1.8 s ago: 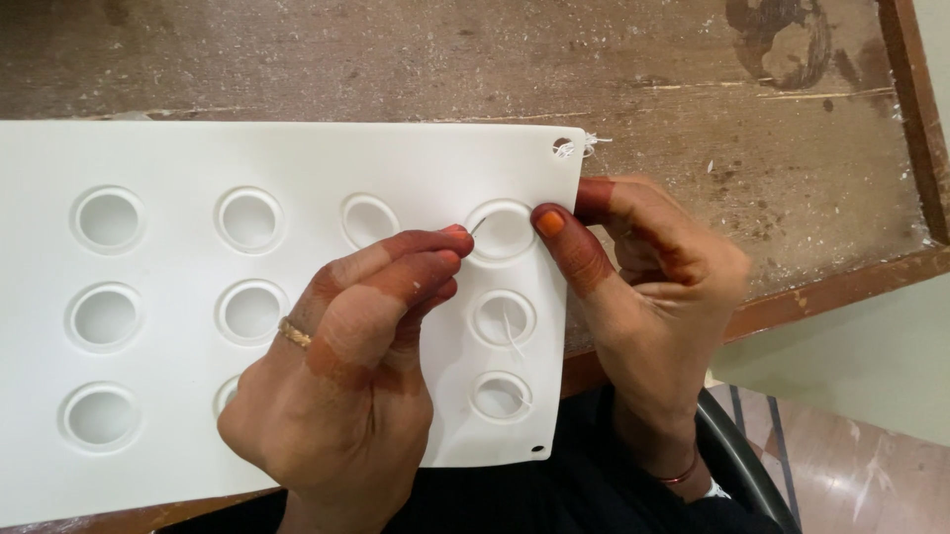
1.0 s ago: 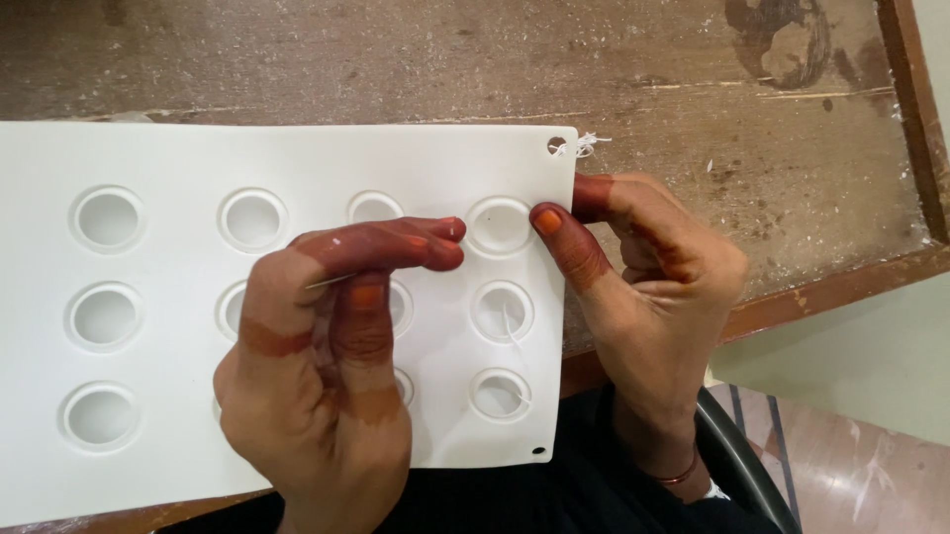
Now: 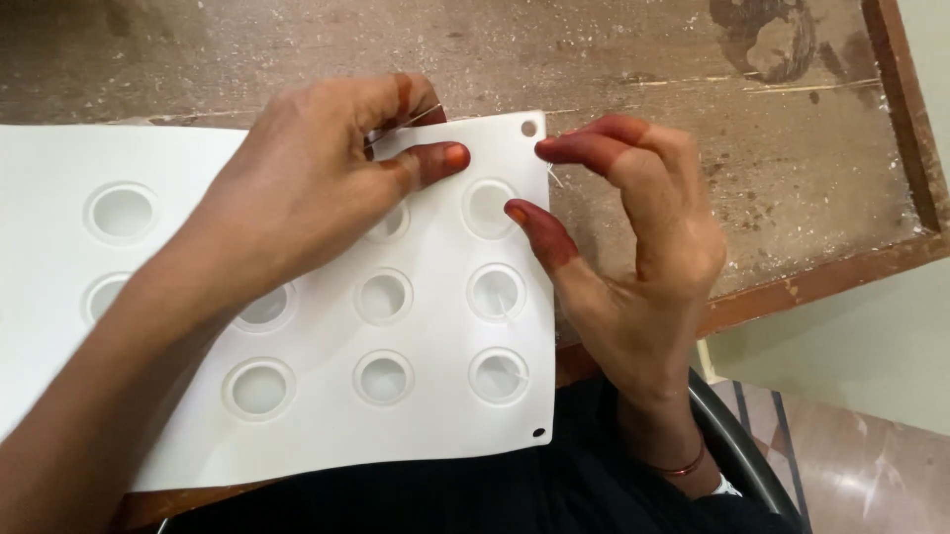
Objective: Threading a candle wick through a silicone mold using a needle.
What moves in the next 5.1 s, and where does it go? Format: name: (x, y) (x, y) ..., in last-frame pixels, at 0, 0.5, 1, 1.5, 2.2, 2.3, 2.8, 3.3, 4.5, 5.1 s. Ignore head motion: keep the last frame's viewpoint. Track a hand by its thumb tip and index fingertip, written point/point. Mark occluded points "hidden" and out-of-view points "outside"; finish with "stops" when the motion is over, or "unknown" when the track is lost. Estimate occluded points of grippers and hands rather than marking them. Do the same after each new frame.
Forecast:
white silicone mold: (260, 301) (271, 300) (277, 305) (282, 293) (280, 291) (280, 292) (282, 287) (270, 290) (270, 290) (267, 283)
long metal needle: (413, 119) (433, 115) (428, 114) (445, 106) (447, 107) (449, 107) (444, 103) (394, 62) hidden (543, 437)
single white wick: (493, 208) (489, 212) (482, 205) (500, 196) (511, 191) (512, 190) (503, 200) stops
left hand: (460, 163)/(437, 140) (471, 165)/(454, 132) (470, 158)/(453, 130) (473, 153)/(452, 130) (472, 155)/(453, 138) (472, 157)/(452, 137) (472, 153)/(448, 127) (438, 69)/(432, 96) (399, 225)/(406, 262) (526, 412)/(533, 371)
right hand: (511, 206)/(555, 152) (489, 227)/(493, 226) (491, 211)/(491, 208) (512, 210)/(512, 188) (525, 189)/(531, 174) (527, 187)/(528, 164) (626, 151)/(620, 129) (600, 186)/(592, 164) (603, 230)/(613, 189) (563, 200)/(549, 140)

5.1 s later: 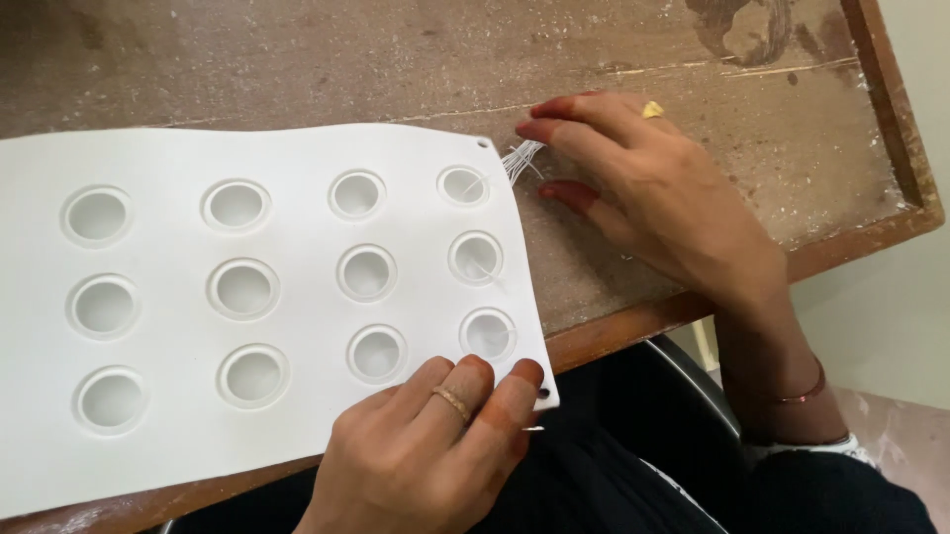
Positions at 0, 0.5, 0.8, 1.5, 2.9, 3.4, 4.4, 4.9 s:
white silicone mold: (242, 288) (253, 264) (263, 273) stops
long metal needle: (531, 429) (539, 371) (541, 371) hidden hidden hidden (497, 267) (409, 278)
bundle of white wicks: (521, 156) (620, 210) (615, 221) (544, 257) (558, 209) stops
single white wick: hidden hidden hidden hidden (499, 265) (513, 266) (522, 246) (500, 290)
left hand: (514, 404)/(518, 363) (554, 328)/(529, 308) (578, 365)/(551, 323) (518, 288)/(495, 253) (498, 281)/(477, 255) (482, 264)/(474, 279) (491, 296)/(487, 265) (389, 260)/(398, 254)
right hand: (542, 190)/(525, 130) (637, 204)/(641, 126) (618, 252)/(608, 206) (550, 252)/(564, 230) (501, 276)/(520, 251) (518, 261)/(532, 238) (526, 247)/(528, 234) (514, 299)/(516, 270)

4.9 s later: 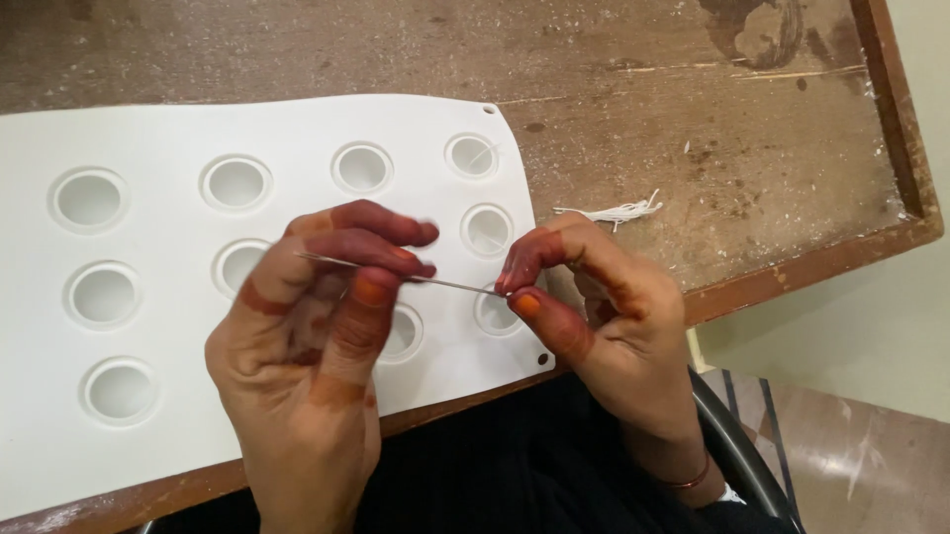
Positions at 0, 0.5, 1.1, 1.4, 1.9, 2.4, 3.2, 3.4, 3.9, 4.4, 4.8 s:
long metal needle: (408, 277) (497, 293) (511, 279) (514, 276) (511, 280) (509, 284) (510, 286) (507, 288) (508, 291) (487, 291) (510, 285)
single white wick: (502, 291) (546, 256) (538, 267) (532, 264) (527, 262) (527, 261) (542, 259) (525, 273) (534, 273) (522, 268) hidden
left hand: (389, 259)/(398, 252) (495, 311)/(495, 285) (509, 310)/(490, 299) (511, 308)/(485, 307) (509, 303)/(485, 307) (510, 303)/(486, 307) (513, 307)/(487, 302) (481, 305)/(482, 297) (485, 300)/(481, 302) (464, 311)/(471, 294) (485, 301)/(478, 289)
right hand: (515, 301)/(518, 271) (559, 257)/(560, 246) (551, 267)/(565, 253) (545, 261)/(559, 237) (541, 265)/(559, 246) (540, 267)/(559, 234) (532, 268)/(553, 209) (525, 291)/(530, 248) (565, 272)/(549, 250) (490, 314)/(498, 289) (510, 267)/(523, 257)

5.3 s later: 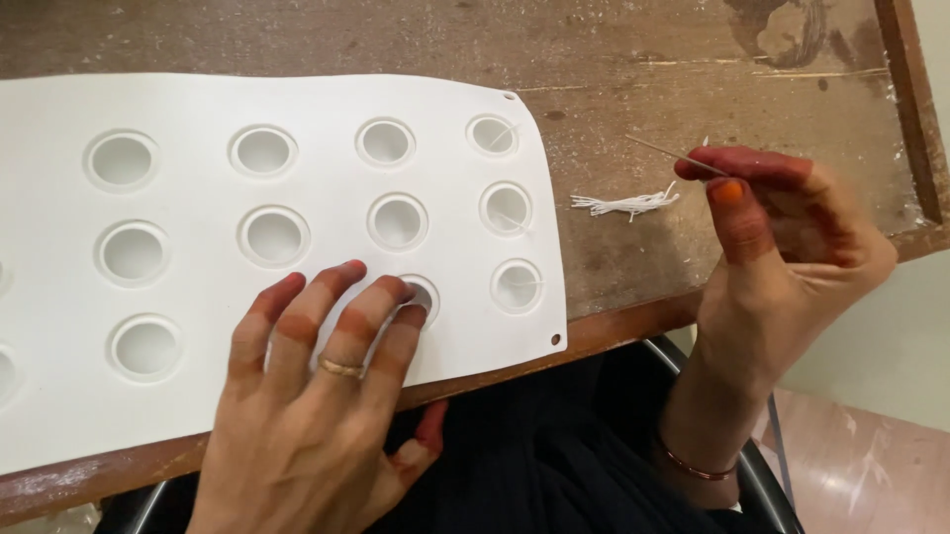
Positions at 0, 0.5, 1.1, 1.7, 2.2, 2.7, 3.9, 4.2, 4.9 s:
white silicone mold: (273, 236) (273, 236) (275, 194) (290, 207) (291, 208) (292, 209) (328, 195) (329, 194) (339, 195)
long metal needle: (683, 157) (692, 171) (665, 223) (554, 273) (559, 268) (558, 269) (553, 269) (549, 270) (543, 264)
single white wick: hidden hidden (631, 215) (654, 299) (626, 289) (621, 288) (615, 283) (608, 283) hidden
left hand: (437, 415)/(405, 316) (459, 392)/(389, 304) (388, 223)/(386, 189) (410, 224)/(424, 217) (415, 231)/(431, 229) (412, 229)/(426, 240) (437, 244)/(442, 218) (437, 247)/(441, 221) (452, 249)/(457, 231)
right hand: (729, 172)/(731, 160) (737, 191)/(735, 181) (697, 229)/(708, 214) (638, 285)/(658, 290) (650, 278)/(669, 287) (643, 279)/(665, 288) (630, 270)/(647, 287) (624, 276)/(649, 282) (601, 273)/(618, 282)

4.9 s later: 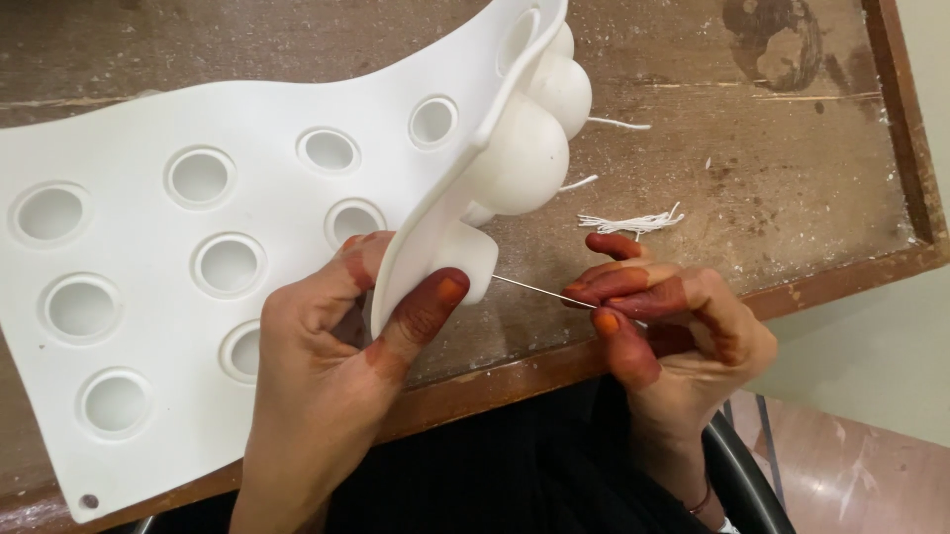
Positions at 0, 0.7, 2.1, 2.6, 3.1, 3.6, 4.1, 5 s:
long metal needle: (549, 292) (527, 281) (474, 266) (490, 269) (504, 271) (517, 273) (538, 266) (658, 233)
left hand: (459, 283)/(464, 261) (409, 309)/(459, 263) (454, 257)/(414, 256) (432, 265)/(425, 287) (505, 299)/(503, 292) (505, 337)/(484, 230) (499, 335)/(483, 238) (461, 312)/(474, 287)
right hand: (607, 302)/(624, 312) (587, 293)/(607, 292) (590, 270)/(564, 272) (537, 307)/(525, 295) (512, 315)/(516, 269) (510, 268)/(510, 260) (538, 262)/(535, 251) (661, 229)/(665, 214)

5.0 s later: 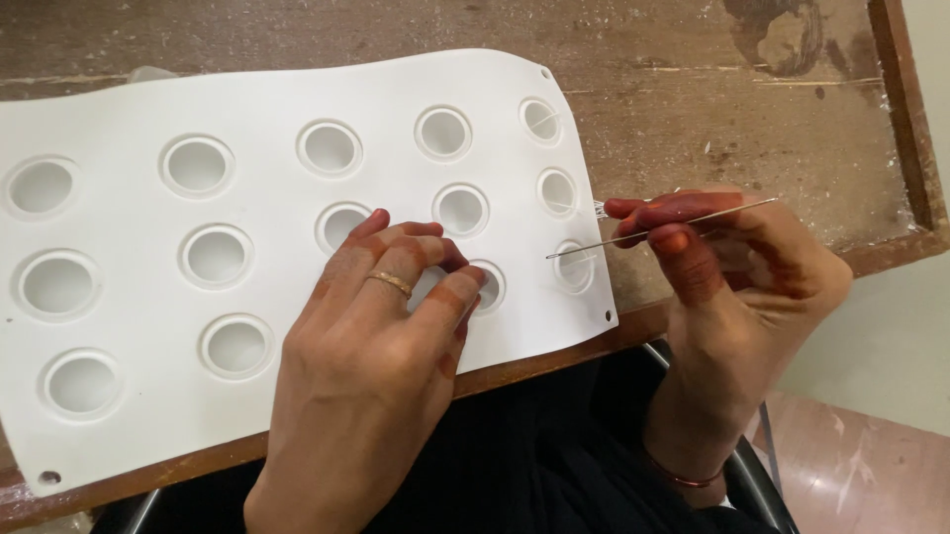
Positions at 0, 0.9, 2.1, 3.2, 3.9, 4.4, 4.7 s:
long metal needle: (661, 228) (641, 219) (611, 234) (641, 213) (642, 212) (580, 281) (526, 312)
single white wick: (479, 288) (482, 283) (482, 279) (481, 278) (476, 261) (485, 265) (491, 268)
left hand: (460, 308)/(473, 282) (466, 295)/(467, 270) (467, 275)/(455, 268) (464, 279)/(462, 261) (448, 264)/(449, 243) (543, 307)/(510, 248) (508, 317)/(465, 297)
right hand: (664, 224)/(668, 209) (649, 215)/(643, 214) (614, 229)/(615, 224) (654, 212)/(648, 208) (659, 210)/(649, 206) (599, 275)/(590, 276) (552, 309)/(561, 304)

